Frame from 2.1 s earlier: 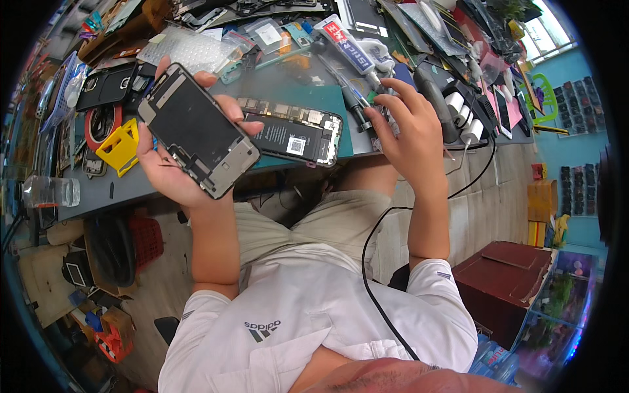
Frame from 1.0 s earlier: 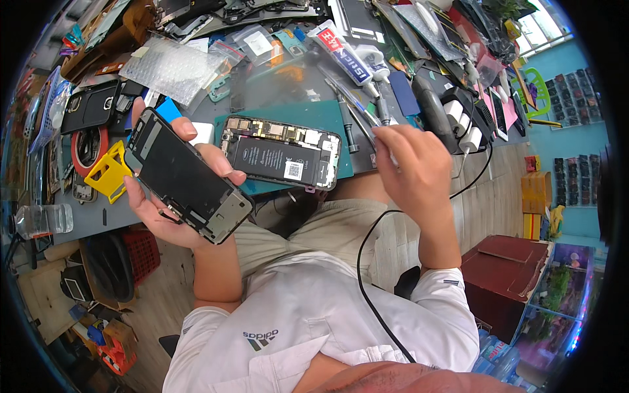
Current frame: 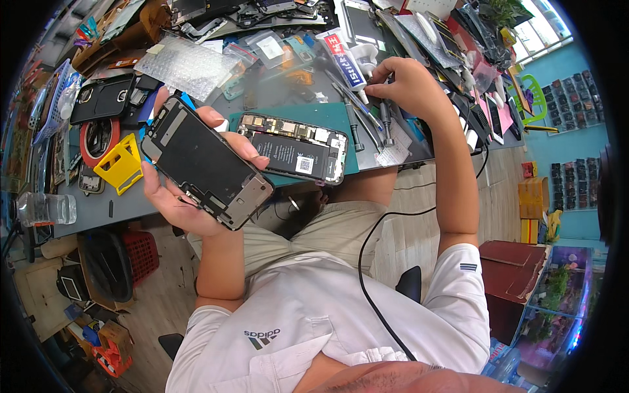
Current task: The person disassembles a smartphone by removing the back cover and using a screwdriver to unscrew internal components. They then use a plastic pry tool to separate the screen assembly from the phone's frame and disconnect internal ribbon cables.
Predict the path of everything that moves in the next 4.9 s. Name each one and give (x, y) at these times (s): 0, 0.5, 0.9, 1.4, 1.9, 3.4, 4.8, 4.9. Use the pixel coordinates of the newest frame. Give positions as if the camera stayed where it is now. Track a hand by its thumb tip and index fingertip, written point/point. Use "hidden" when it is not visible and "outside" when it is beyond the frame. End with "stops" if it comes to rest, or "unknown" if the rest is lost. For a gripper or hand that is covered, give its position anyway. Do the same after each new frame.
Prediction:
black phone screen assembly: (206, 162) (207, 163) (208, 163) (196, 169) (195, 175) stops
razor blade: (371, 82) (378, 83) (393, 59) (366, 153) (278, 192) (274, 200) (278, 192) (278, 191)
right hand: (372, 91)/(378, 82) (389, 83)/(392, 76) (402, 56)/(405, 55) (371, 164)/(369, 149) (296, 200)/(291, 184) (294, 205)/(288, 192) (289, 205)/(289, 184) (289, 205)/(289, 183)

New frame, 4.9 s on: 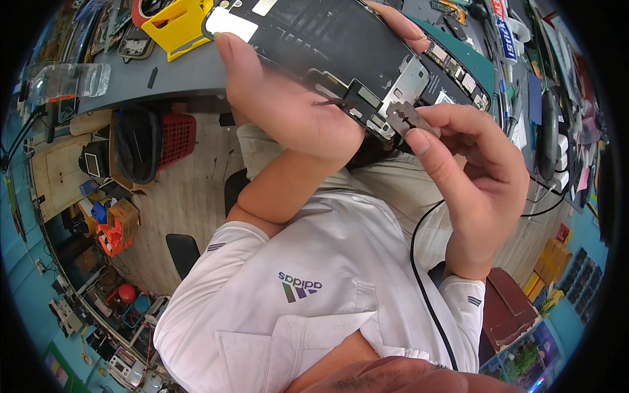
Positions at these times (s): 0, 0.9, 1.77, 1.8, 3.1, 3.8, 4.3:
razor blade: (406, 120) (402, 142) (389, 142) (388, 142) (386, 143) stops
left hand: (185, 36)/outside (166, 38)/outside (180, 50)/outside (181, 49)/outside (179, 54)/outside (182, 54)/outside (175, 58)/outside
right hand: (414, 143)/(423, 117) (414, 152)/(425, 138) (415, 158)/(408, 149) (416, 159)/(408, 148) (417, 168)/(404, 151) (415, 167)/(410, 147) (406, 167)/(409, 146)

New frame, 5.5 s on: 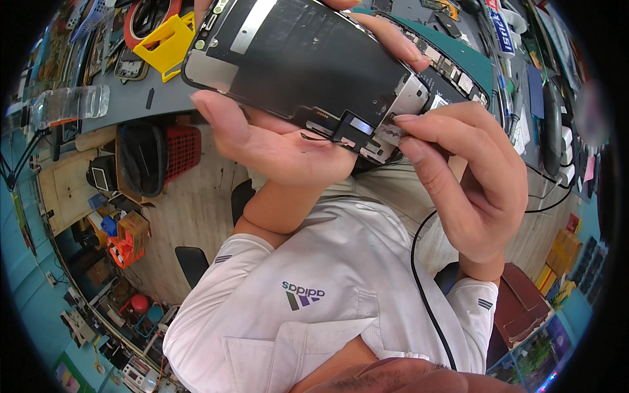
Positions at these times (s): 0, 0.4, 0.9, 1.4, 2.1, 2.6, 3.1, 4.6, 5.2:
black phone screen assembly: (305, 69) (304, 67) (302, 67) (306, 68) (304, 71) (304, 72) (303, 79) (304, 92) (307, 100)
razor blade: (390, 135) (390, 136) (388, 138) (387, 137) (389, 140) (391, 139) (393, 142) (398, 144) (406, 144)
left hand: (175, 102)/outside (174, 103)/outside (180, 99)/outside (182, 96)/outside (181, 98)/outside (178, 99)/outside (180, 116)/outside (200, 196)/(142, 54) (206, 209)/(141, 70)
right hand: (416, 153)/(412, 126) (412, 153)/(410, 129) (413, 151)/(409, 128) (411, 150)/(407, 125) (411, 159)/(411, 133) (406, 167)/(407, 146) (406, 168)/(409, 148) (404, 172)/(413, 152) (410, 169)/(417, 146)

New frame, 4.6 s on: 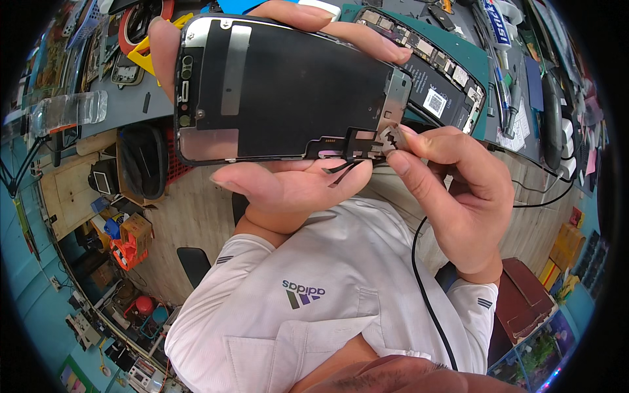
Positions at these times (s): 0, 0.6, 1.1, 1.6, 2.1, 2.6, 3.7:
left hand: (193, 197)/(132, 63) (199, 210)/(132, 79) (194, 206)/(129, 81) (184, 199)/(128, 71) (193, 195)/(131, 78) (187, 185)/(135, 69) (192, 217)/(149, 61)
right hand: (399, 168)/(407, 147) (405, 165)/(412, 141) (398, 170)/(411, 143) (399, 174)/(413, 149) (399, 171)/(411, 141) (399, 161)/(409, 143) (406, 161)/(407, 127)

